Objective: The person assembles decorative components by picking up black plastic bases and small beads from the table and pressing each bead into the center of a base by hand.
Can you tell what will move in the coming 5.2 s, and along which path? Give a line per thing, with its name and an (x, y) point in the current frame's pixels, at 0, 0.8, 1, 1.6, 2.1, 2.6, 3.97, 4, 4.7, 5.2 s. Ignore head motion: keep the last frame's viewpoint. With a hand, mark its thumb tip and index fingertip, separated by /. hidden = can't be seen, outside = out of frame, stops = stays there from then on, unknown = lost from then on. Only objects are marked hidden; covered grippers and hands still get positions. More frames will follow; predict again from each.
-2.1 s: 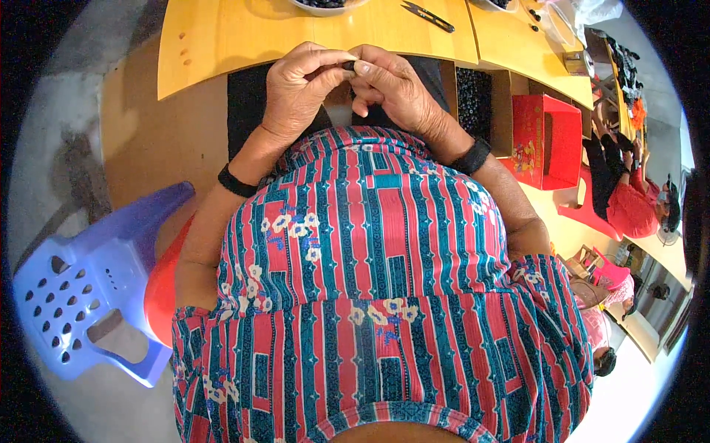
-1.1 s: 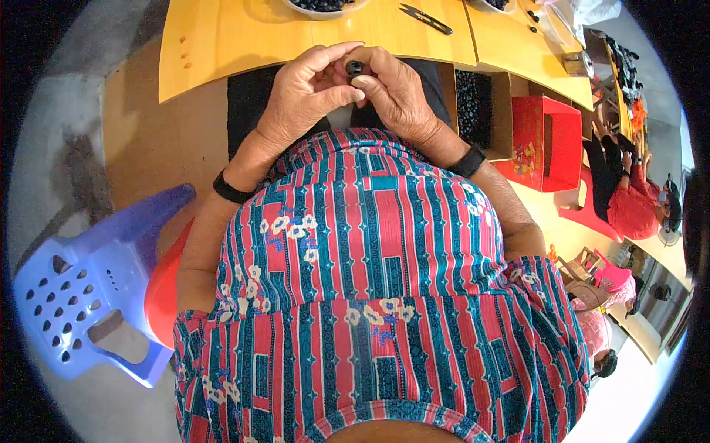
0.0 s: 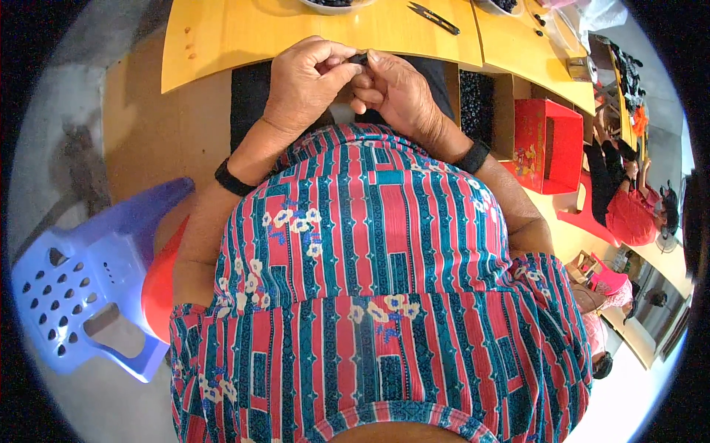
small black plastic base: (358, 59) (356, 66) (355, 67) (353, 66) (352, 63) (349, 64) (400, 43) (407, 42) hidden hidden
left hand: (351, 68)/(348, 56) (353, 74)/(347, 71) (354, 76)/(348, 73) (352, 71)/(349, 63) (347, 71)/(348, 60) (344, 72)/(347, 57) (351, 66)/(356, 61) (344, 65)/(349, 58) (325, 63)/(329, 58) (325, 61)/(324, 58)
right hand: (375, 52)/(361, 74) (366, 56)/(348, 71) (362, 56)/(354, 74) (365, 57)/(351, 75) (365, 55)/(357, 77) (361, 61)/(349, 76) (406, 44)/(389, 58) (417, 39)/(397, 54) outside outside

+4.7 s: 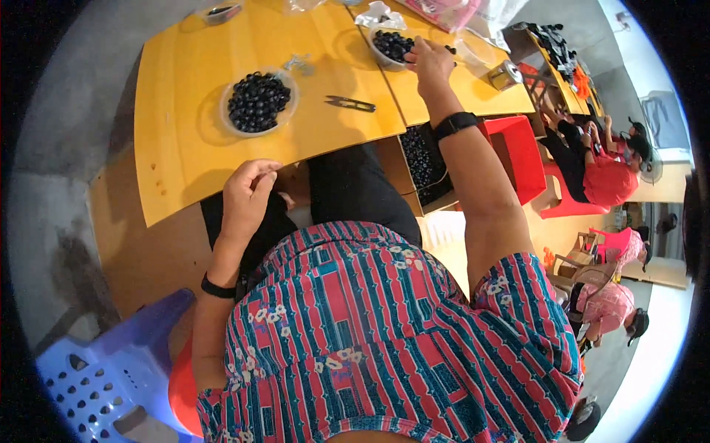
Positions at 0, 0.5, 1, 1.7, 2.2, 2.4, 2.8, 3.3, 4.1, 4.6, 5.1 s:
small black plastic base: hidden hidden hidden hidden (286, 140) (282, 152) (284, 150) (283, 165) (276, 166) stops
right hand: (413, 39)/(409, 43) (301, 97)/(296, 94) (298, 110)/(292, 111) (296, 108)/(296, 107) (293, 141)/(284, 128) (291, 155)/(283, 141) (293, 156)/(282, 140) (289, 167)/(283, 158) (299, 123)/(302, 103) (302, 121)/(301, 109) (295, 121)/(296, 115)

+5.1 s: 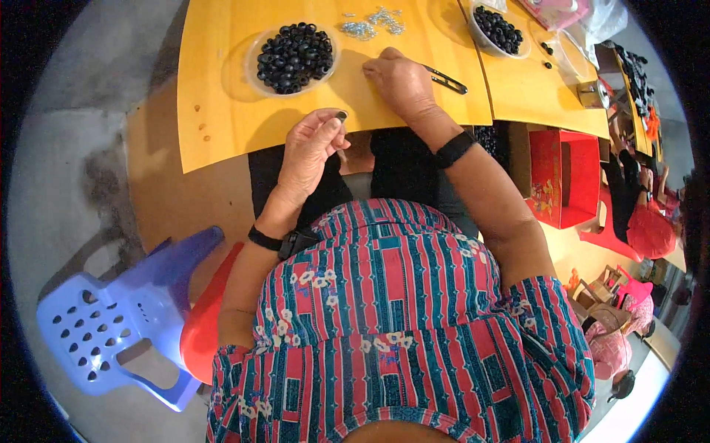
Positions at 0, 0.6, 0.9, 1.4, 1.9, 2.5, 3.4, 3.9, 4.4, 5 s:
small black plastic base: (341, 115) (338, 113) (336, 110) (338, 103) (344, 104) (349, 108) (366, 132) (369, 128) (369, 124) (368, 119)
small silver bead: hidden hidden hidden (349, 100) (345, 103) (349, 108) (365, 131) (369, 128) (368, 124) hidden
left hand: (333, 121)/(342, 114) (330, 119)/(340, 113) (328, 116)/(337, 109) (335, 109)/(338, 100) (343, 109)/(344, 103) (342, 110)/(350, 106) (360, 138)/(366, 131) (364, 134)/(370, 128) (365, 131)/(371, 124) (364, 125)/(370, 119)
right hand: (370, 75)/(372, 69) (363, 76)/(370, 68) (366, 74)/(374, 67) (355, 97)/(353, 97) (350, 99)/(348, 99) (354, 114)/(344, 104) (357, 70)/(339, 73) (353, 76)/(352, 75) (358, 74)/(353, 80) (359, 76)/(362, 76)

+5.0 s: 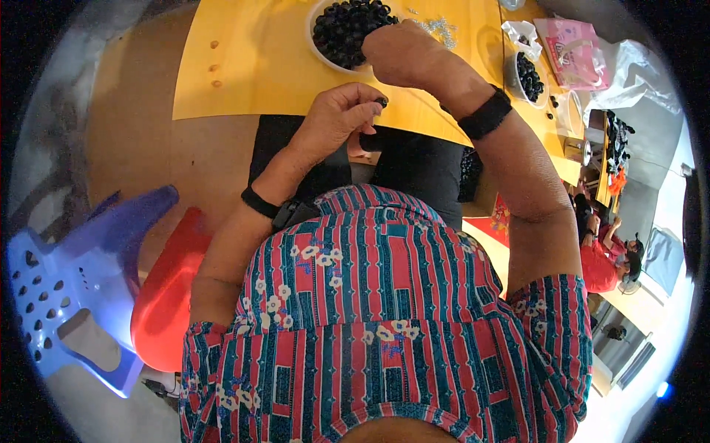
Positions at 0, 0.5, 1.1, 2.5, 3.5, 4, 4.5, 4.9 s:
right hand: (386, 59)/(387, 59) (401, 69)/(397, 67) (405, 78)/(400, 71) (399, 105)/(393, 92) (397, 106)/(397, 95) stops

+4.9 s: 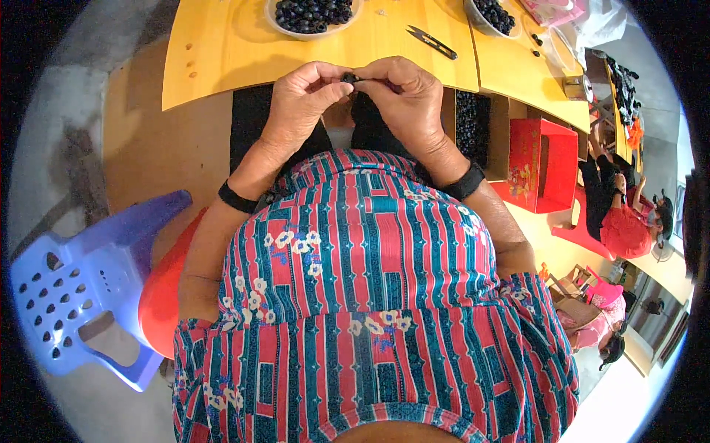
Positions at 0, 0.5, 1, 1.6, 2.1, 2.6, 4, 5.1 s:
small black plastic base: (348, 79) (346, 83) (352, 83) (353, 88) (353, 88) (342, 98) hidden hidden
left hand: (347, 88)/(347, 77) (343, 92)/(341, 81) (349, 92)/(349, 77) (353, 98)/(352, 80) (351, 96)/(352, 79) (362, 102)/(364, 83) (344, 97)/(356, 87) (339, 95)/(337, 73)
right hand: (362, 83)/(364, 76) (361, 83)/(357, 78) (370, 87)/(361, 81) (374, 87)/(350, 89) (367, 90)/(349, 91) (351, 106)/(340, 98) (431, 20)/(430, 14) (338, 71)/(354, 53)

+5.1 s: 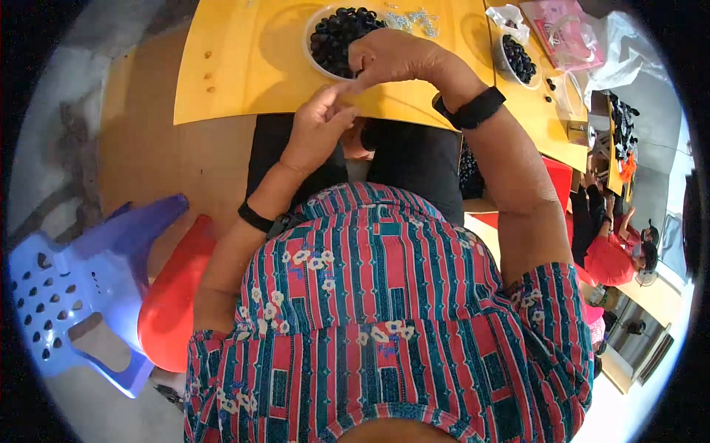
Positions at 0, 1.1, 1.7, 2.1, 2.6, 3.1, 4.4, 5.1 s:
small black plastic base: hidden (360, 84) (363, 96) (356, 107) (354, 113) (349, 117) hidden (349, 113)
left hand: (355, 112)/(355, 89) (350, 96)/(355, 85) (346, 97)/(353, 92) (344, 106)/(356, 106) (342, 111)/(353, 112) (342, 119)/(352, 115) unknown
right hand: (356, 88)/(373, 72) (363, 95)/(363, 80) (367, 106)/(367, 89) (363, 116)/(360, 98) (365, 116)/(363, 98) (409, 56)/(412, 54) (403, 55)/(406, 55) (400, 56)/(402, 46)

